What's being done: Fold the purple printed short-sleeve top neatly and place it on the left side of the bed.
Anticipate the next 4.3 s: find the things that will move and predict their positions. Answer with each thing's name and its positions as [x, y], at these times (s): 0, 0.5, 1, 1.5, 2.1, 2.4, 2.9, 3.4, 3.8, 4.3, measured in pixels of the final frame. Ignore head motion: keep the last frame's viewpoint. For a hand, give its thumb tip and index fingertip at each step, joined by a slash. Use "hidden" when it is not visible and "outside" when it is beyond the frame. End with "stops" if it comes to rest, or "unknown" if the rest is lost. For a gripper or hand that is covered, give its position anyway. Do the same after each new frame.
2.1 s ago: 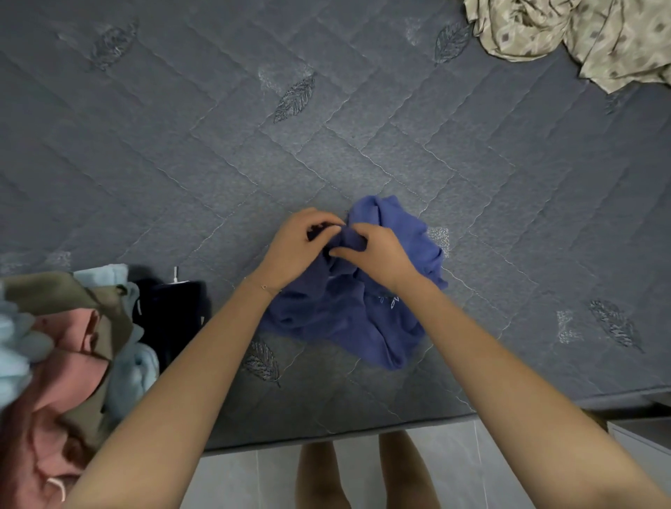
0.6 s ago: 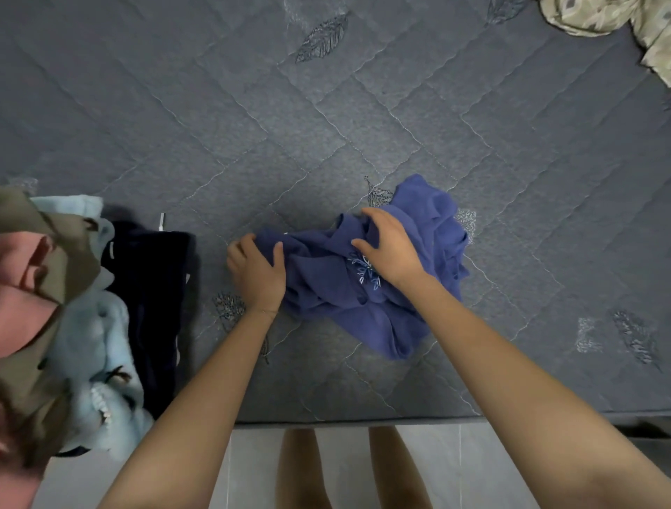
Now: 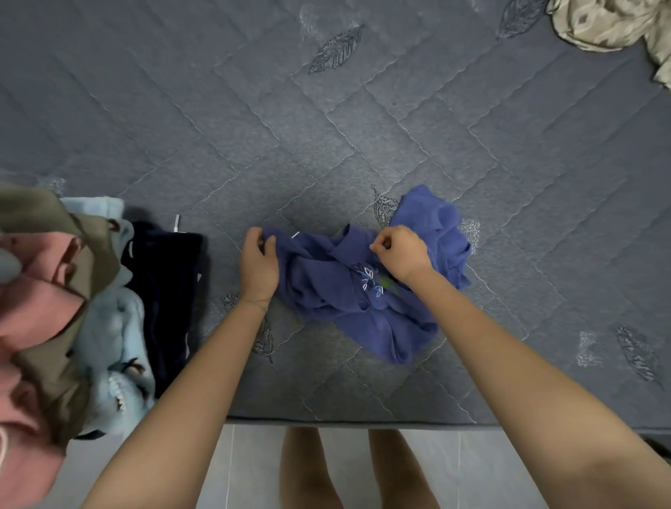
purple printed short-sleeve top: [367, 277] [378, 290] [364, 272] [427, 228] hidden hidden hidden hidden outside [409, 291]
left hand: [270, 239]/[273, 244] [291, 216]/[280, 229] [236, 223]/[240, 212] [187, 120]/[168, 82] unknown
right hand: [374, 245]/[378, 252] [361, 274]/[368, 267] [434, 210]/[440, 220] outside unknown

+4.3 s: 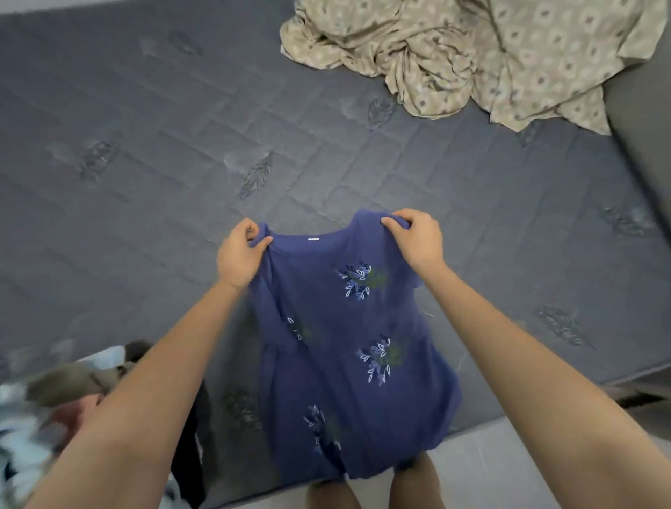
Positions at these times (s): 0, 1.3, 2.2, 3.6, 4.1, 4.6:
purple printed short-sleeve top: [341, 352] [367, 306] [368, 315] [327, 338] stops
left hand: [268, 239]/[254, 241] [381, 241]/[380, 222] [357, 260]/[356, 249] [216, 279]/[205, 275] [238, 303]/[221, 306] [256, 292]/[253, 294]
right hand: [386, 218]/[384, 224] [420, 226]/[423, 231] [382, 254]/[385, 241] [257, 293]/[256, 262] [271, 312]/[277, 276] [298, 312]/[307, 281]

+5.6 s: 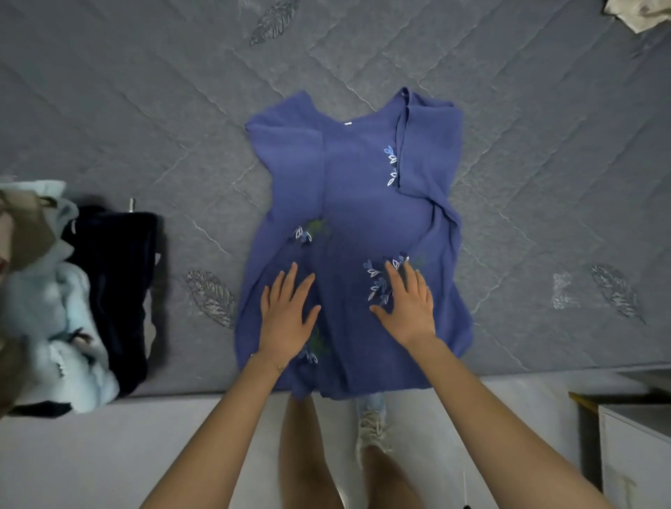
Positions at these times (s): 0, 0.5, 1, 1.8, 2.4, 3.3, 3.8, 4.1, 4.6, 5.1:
purple printed short-sleeve top: [354, 252] [359, 255] [354, 252] [354, 240] [360, 167] [350, 146] [342, 154] [340, 150] [325, 120] [289, 135]
left hand: [317, 304]/[310, 276] [299, 350]/[285, 323] [253, 369]/[238, 366] [257, 274]/[255, 273] [271, 132]/[267, 130] [322, 130]/[315, 109] [438, 222]/[442, 193] [440, 209]/[439, 197] [350, 150]/[346, 167] [251, 212]/[261, 219]
right hand: [373, 304]/[391, 260] [426, 360]/[451, 316] [433, 349]/[446, 348] [422, 260]/[416, 260] [449, 125]/[443, 128] [425, 108]/[449, 87] [452, 143]/[465, 139] [448, 139]/[453, 134] [383, 81]/[391, 80] [258, 132]/[261, 113]

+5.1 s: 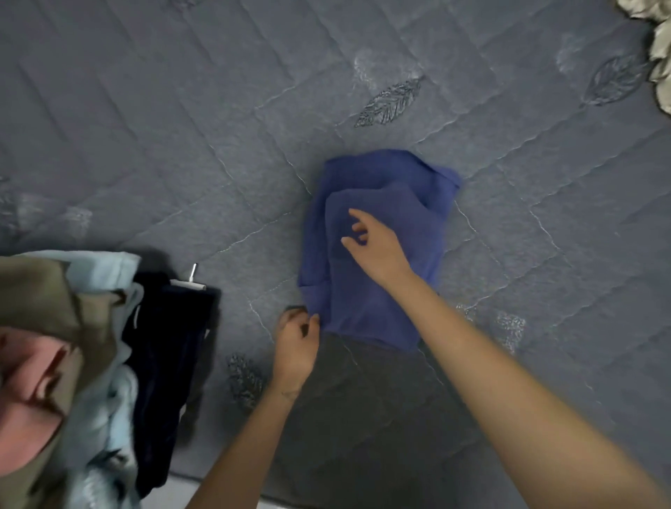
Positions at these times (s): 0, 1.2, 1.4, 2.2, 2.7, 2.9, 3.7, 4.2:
purple printed short-sleeve top: [375, 247] [362, 337] [367, 306] [371, 291] [359, 427] outside hidden hidden
left hand: [313, 315]/[322, 330] [320, 389]/[318, 383] [316, 328]/[315, 327] [350, 303]/[331, 295] [253, 443]/[254, 407] unknown
right hand: [344, 240]/[351, 213] [386, 413]/[383, 409] [397, 341]/[395, 334] [390, 300]/[403, 301] [455, 397]/[451, 411] unknown

